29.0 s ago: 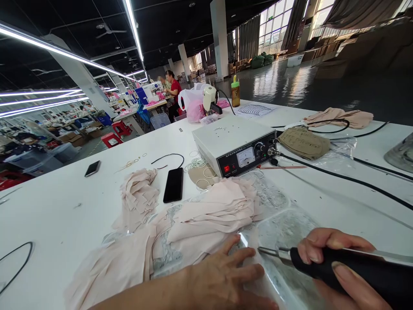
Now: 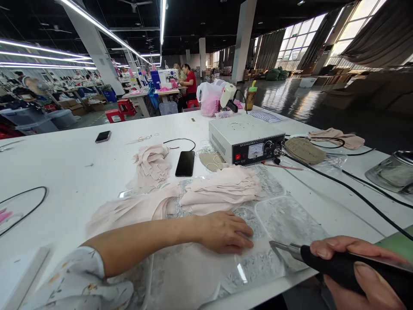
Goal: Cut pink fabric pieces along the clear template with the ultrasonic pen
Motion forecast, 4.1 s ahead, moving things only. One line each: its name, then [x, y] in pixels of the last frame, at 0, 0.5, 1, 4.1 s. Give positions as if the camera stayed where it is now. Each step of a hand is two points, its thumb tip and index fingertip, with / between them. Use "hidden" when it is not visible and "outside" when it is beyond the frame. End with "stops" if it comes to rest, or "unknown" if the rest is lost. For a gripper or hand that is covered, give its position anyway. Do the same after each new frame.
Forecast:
black ultrasonic cutting pen: [345, 269] [344, 261] [343, 254] hidden
thin pale pink fabric piece: [203, 269] [206, 256] [208, 257] [211, 266]

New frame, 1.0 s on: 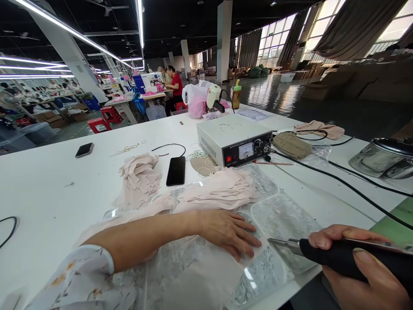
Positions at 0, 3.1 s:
thin pale pink fabric piece: [208, 274] [211, 285]
left hand: [238, 263]/[244, 256] [244, 262]/[252, 261]

